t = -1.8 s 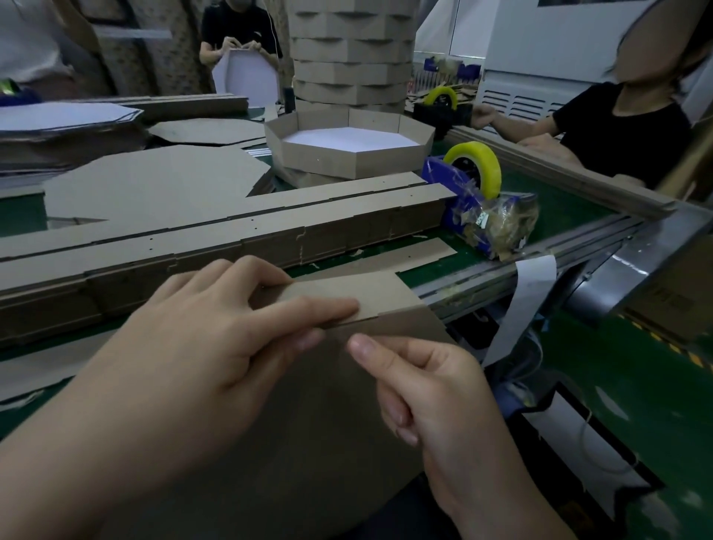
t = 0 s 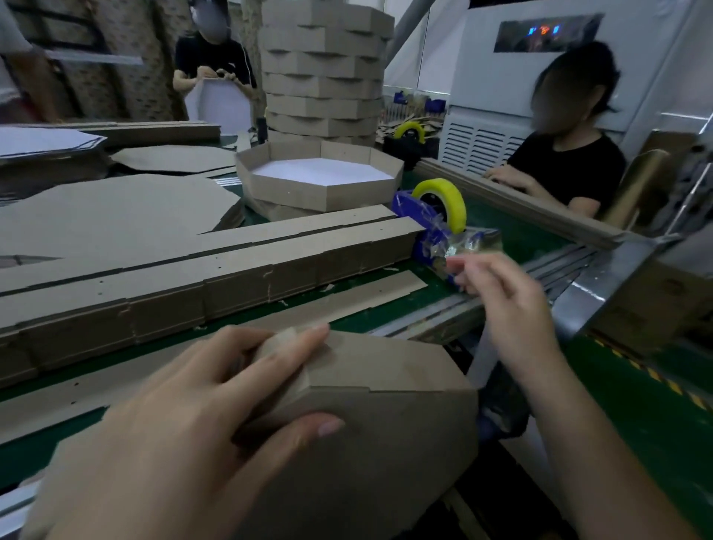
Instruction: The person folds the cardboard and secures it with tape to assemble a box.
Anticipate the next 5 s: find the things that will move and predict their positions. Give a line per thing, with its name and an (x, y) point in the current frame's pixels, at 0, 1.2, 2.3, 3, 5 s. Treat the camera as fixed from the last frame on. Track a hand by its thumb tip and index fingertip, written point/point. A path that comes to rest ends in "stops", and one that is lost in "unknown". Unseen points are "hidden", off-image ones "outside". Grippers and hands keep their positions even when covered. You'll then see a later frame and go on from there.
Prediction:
octagonal cardboard box: (312, 445) (315, 433) (299, 488) (312, 480) (355, 423)
piece of clear tape: hidden (496, 250) (320, 342) (331, 367) (368, 350)
left hand: (332, 412)/(317, 319) (360, 387)/(351, 313) (329, 411)/(281, 363) (333, 411)/(301, 406) (381, 387)/(379, 342)
right hand: (464, 262)/(444, 261) (512, 237)/(522, 241) (336, 351)/(343, 375) (336, 381)/(370, 400) (480, 217)/(488, 220)

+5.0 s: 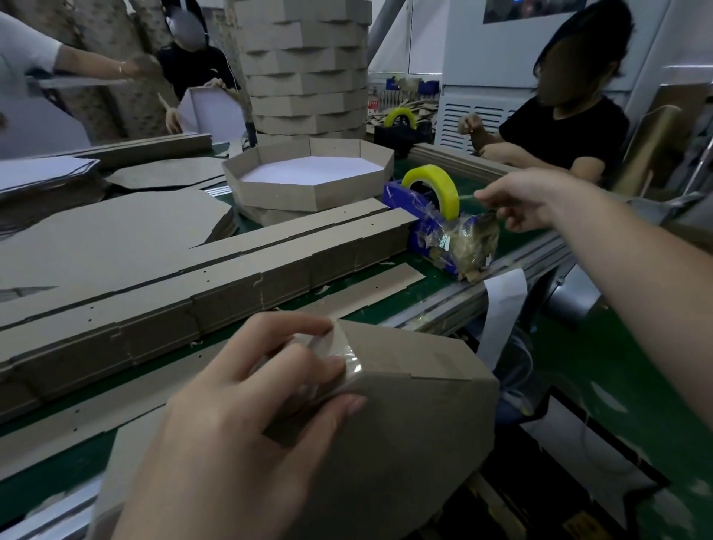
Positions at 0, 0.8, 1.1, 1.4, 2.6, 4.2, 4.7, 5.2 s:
octagonal cardboard box: (334, 440) (331, 442) (326, 445) (315, 456) (308, 472) (306, 496) (260, 496) (229, 512)
piece of clear tape: (344, 361) (343, 358) (341, 360) (332, 368) (324, 401) hidden hidden hidden
piece of clear tape: (468, 197) (493, 235) (505, 254) (438, 244) (314, 354) hidden hidden hidden
left hand: (361, 398)/(355, 351) (366, 397)/(340, 386) (362, 397)/(339, 388) (361, 396)/(327, 393) (348, 428)/(324, 378) unknown
right hand: (473, 201)/(481, 203) (502, 232)/(516, 236) (508, 249)/(514, 254) (432, 252)/(441, 258) (317, 369)/(363, 363) (392, 305)/(372, 359) (350, 341)/(344, 340) (276, 361)/(289, 355)

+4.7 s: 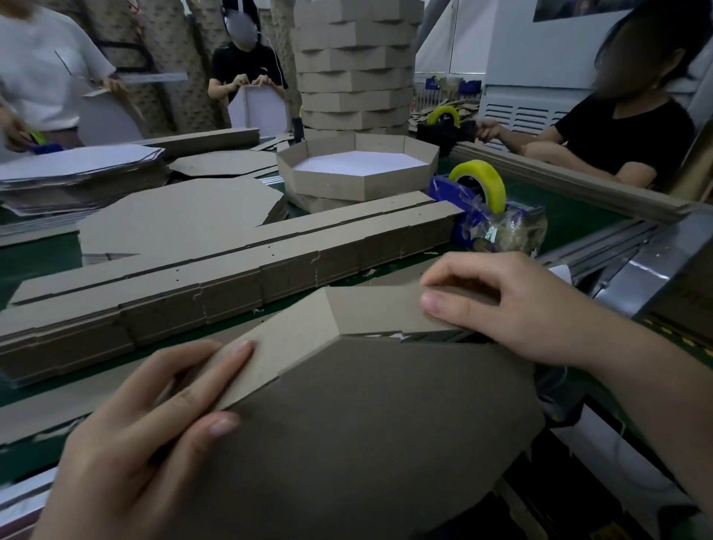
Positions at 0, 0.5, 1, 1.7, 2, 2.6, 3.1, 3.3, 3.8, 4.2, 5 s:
octagonal cardboard box: (345, 418) (319, 428) (336, 414) (335, 394) (336, 390) (353, 387) (358, 386) (356, 387) (345, 396) (337, 403) (337, 405)
piece of clear tape: hidden hidden hidden hidden (515, 193) (536, 212) (536, 228) (540, 231) (479, 252) (405, 334) (399, 343)
right hand: (428, 296)/(413, 302) (361, 311)/(360, 315) (402, 293)/(409, 328) (518, 192)/(516, 207) (519, 197)/(525, 199) (544, 200)/(552, 203) (549, 219)/(566, 225) (543, 229)/(547, 239) (475, 249)/(474, 259) (406, 365)/(391, 366) (400, 382)/(377, 380)

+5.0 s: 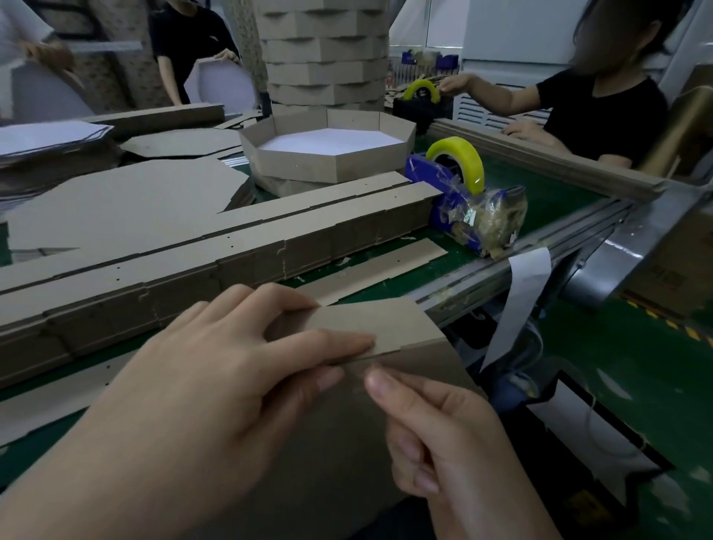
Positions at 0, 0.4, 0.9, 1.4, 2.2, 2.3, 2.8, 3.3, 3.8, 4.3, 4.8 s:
octagonal cardboard box: (295, 434) (283, 430) (280, 441) (327, 449) (291, 466) (289, 468) (289, 459) (285, 453) (295, 459) (302, 460) (308, 443)
left hand: (337, 368)/(374, 339) (363, 340)/(329, 358) (372, 402)/(352, 345) (394, 435)/(401, 332) (377, 402)/(384, 366) (379, 406)/(382, 369) (356, 427)/(366, 351) (359, 390)/(363, 358) (371, 367)/(375, 334) (379, 361)/(385, 329) (377, 356)/(383, 325)
right hand: (369, 404)/(345, 397) (354, 454)/(325, 466) (432, 339)/(396, 327) (461, 333)/(433, 332) (399, 352)/(380, 334) (411, 365)/(394, 350) (413, 345)/(399, 348) (395, 343)/(377, 337) (411, 279)/(392, 282) (489, 173)/(498, 192) (506, 177)/(512, 178)

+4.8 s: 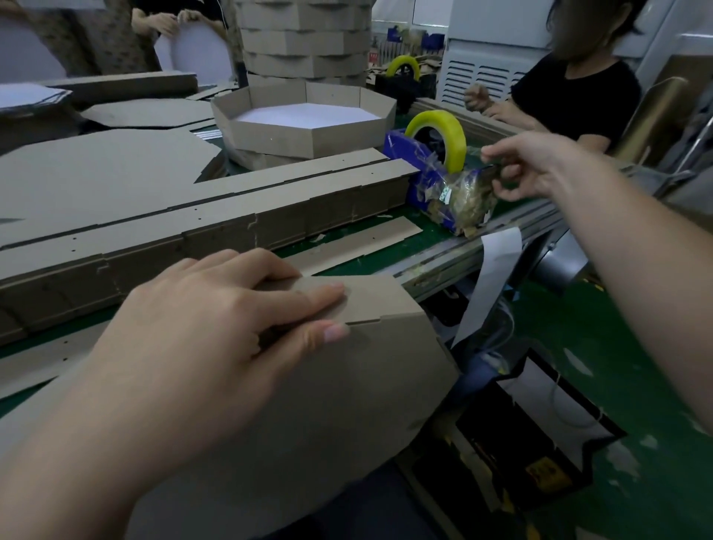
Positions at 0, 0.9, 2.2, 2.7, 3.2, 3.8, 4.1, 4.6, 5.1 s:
octagonal cardboard box: (267, 406) (276, 402) (260, 418) (257, 421) (251, 426) (235, 421) (256, 424) (247, 431) (261, 410)
piece of clear tape: (475, 154) (494, 190) (355, 325) (350, 338) (350, 336) hidden hidden hidden hidden
left hand: (337, 321)/(349, 294) (349, 322)/(353, 294) (329, 349)/(344, 307) (324, 356)/(360, 321) (345, 335)/(323, 340) (373, 376)/(360, 312) (381, 351)/(377, 332) (326, 365)/(358, 339) (313, 360)/(343, 329)
right hand: (482, 155)/(487, 157) (497, 187)/(501, 198) (352, 330)/(348, 376) (326, 378)/(354, 404) (361, 355)/(333, 404) (421, 317)/(386, 323) (460, 300)/(417, 286) (355, 303)/(347, 292) (370, 284)/(341, 293)

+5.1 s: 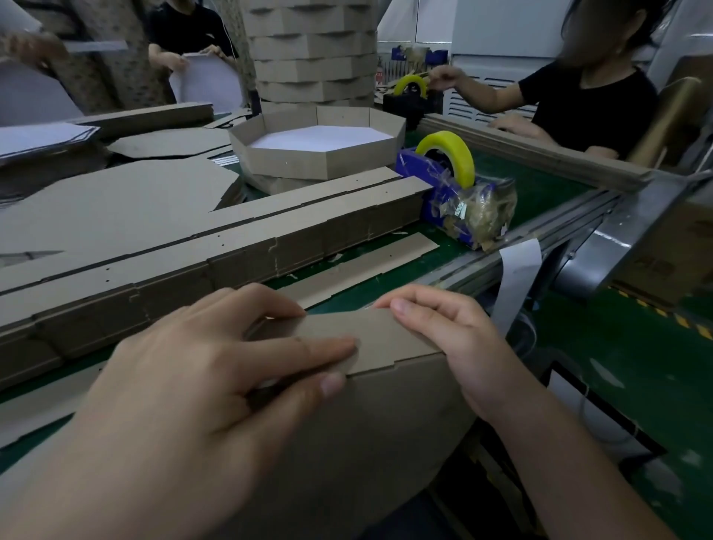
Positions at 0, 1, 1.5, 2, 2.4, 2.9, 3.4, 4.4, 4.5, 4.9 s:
octagonal cardboard box: (295, 436) (288, 432) (300, 407) (303, 431) (303, 429) (308, 424) (306, 421) (289, 450) stops
piece of clear tape: hidden hidden hidden hidden (488, 166) (508, 186) (509, 204) (385, 335) (382, 338) (376, 342)
left hand: (347, 387)/(373, 354) (331, 390)/(365, 343) (363, 355)/(388, 340) (373, 355)/(402, 333) (372, 356)/(398, 335) (375, 354)/(402, 329) (374, 352)/(398, 328) (355, 375)/(355, 350) (355, 375)/(354, 354) (352, 379)/(373, 352)
right hand: (394, 305)/(365, 315) (388, 299)/(378, 318) (404, 267)/(371, 283) (492, 166)/(488, 186) (495, 170)/(497, 172) (520, 181)/(532, 182) (514, 209)/(519, 214) (384, 383)/(359, 381) (381, 375)/(363, 378) (375, 385)/(351, 405)

